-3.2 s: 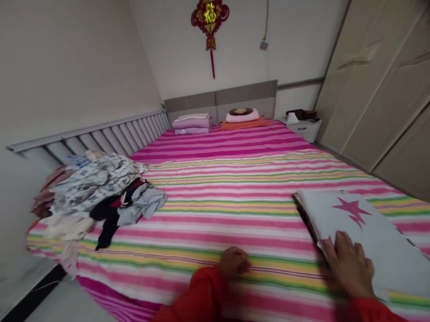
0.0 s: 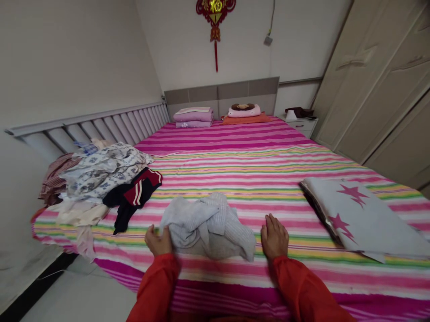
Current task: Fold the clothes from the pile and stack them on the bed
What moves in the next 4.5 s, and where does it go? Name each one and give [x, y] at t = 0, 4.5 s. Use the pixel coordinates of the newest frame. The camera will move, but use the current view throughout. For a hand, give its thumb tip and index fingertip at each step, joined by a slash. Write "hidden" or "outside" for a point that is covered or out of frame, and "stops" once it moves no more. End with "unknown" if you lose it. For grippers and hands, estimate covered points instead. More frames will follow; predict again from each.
light grey ribbed knit top: [208, 227] [224, 203]
left hand: [170, 224]/[166, 221] [166, 172]/[168, 168]
right hand: [264, 224]/[265, 215] [290, 170]/[294, 166]

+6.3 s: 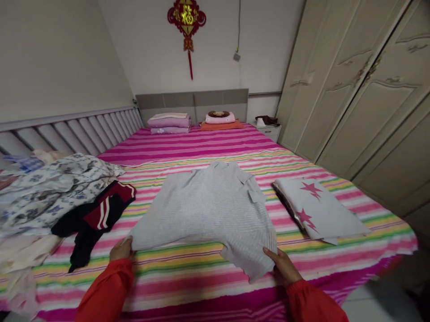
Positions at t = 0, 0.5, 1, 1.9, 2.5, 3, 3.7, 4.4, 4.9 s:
light grey ribbed knit top: [208, 211] [206, 217] [208, 221] [206, 212] [205, 212] [204, 212] [204, 212] [208, 212] [204, 211]
left hand: [133, 236]/[133, 236] [138, 232]/[131, 229] [201, 220]/[202, 212] [197, 207]/[196, 204] unknown
right hand: [262, 247]/[262, 248] [267, 239]/[272, 249] [262, 204]/[264, 208] [238, 204]/[238, 196] [239, 204]/[238, 196] [238, 203]/[239, 195] [238, 202]/[238, 195] [255, 181]/[257, 182] [240, 172]/[242, 169]

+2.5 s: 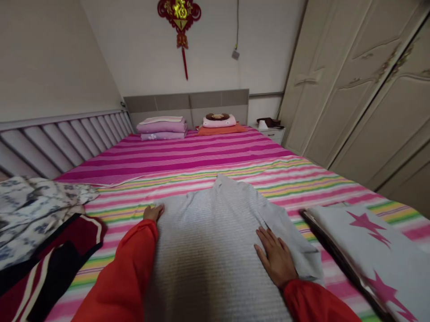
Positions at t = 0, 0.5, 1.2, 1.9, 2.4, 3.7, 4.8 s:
light grey ribbed knit top: [208, 255] [206, 250] [206, 250] [212, 253] [206, 251] [212, 276] [212, 276]
right hand: [258, 246]/[255, 230] [257, 245]/[255, 230] [256, 244]/[254, 230] [276, 207]/[278, 207] [253, 192]/[254, 186] [290, 278]/[285, 255] [281, 307]/[275, 278]

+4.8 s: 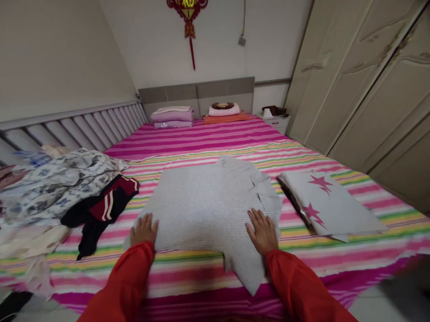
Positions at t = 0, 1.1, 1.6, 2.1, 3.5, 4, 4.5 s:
light grey ribbed knit top: [208, 206] [210, 210] [208, 211] [214, 208] [207, 212] [207, 227] [206, 220]
left hand: [157, 220]/[153, 213] [238, 257]/[232, 254] [238, 262]/[233, 249] [238, 271]/[235, 265] [132, 244]/[130, 244] unknown
right hand: [249, 224]/[248, 211] [260, 256]/[262, 253] [272, 229]/[275, 230] [269, 239]/[265, 238] [251, 268]/[248, 255] [266, 303]/[259, 288] [279, 258]/[281, 259]

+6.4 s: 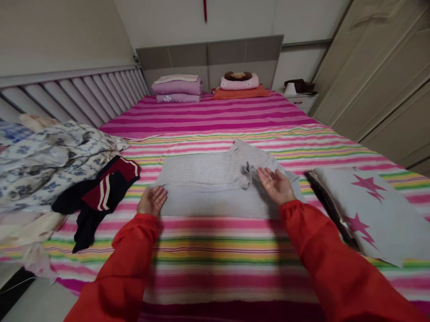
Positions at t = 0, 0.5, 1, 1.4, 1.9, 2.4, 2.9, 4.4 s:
light grey ribbed knit top: [218, 185] [221, 184] [221, 184] [221, 184] [221, 184] [221, 184] [226, 195] [226, 219]
left hand: [151, 188]/[159, 187] [213, 201]/[217, 197] [201, 185]/[200, 185] [217, 191]/[220, 183] [141, 197]/[141, 193] [160, 213]/[167, 196] [150, 230]/[164, 212] [195, 223]/[195, 209]
right hand: [273, 167]/[264, 170] [229, 194]/[224, 194] [227, 199]/[225, 189] [219, 197]/[217, 186] [274, 200]/[274, 190] [282, 213]/[269, 198] [302, 229]/[284, 220] [308, 245]/[308, 241]

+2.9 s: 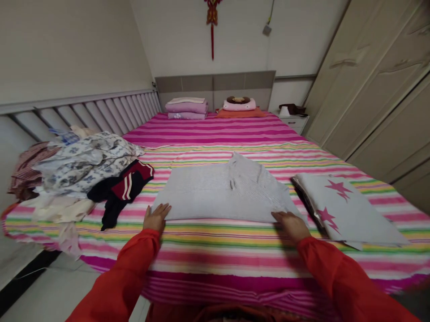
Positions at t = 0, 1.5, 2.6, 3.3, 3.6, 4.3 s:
light grey ribbed knit top: [224, 191] [223, 211] stops
left hand: [161, 219]/[173, 205] [198, 215]/[198, 204] unknown
right hand: [284, 220]/[271, 214] [287, 231]/[289, 231] [291, 239]/[296, 244] [289, 238]/[290, 241] [286, 239]/[285, 240] [290, 243]/[294, 248]

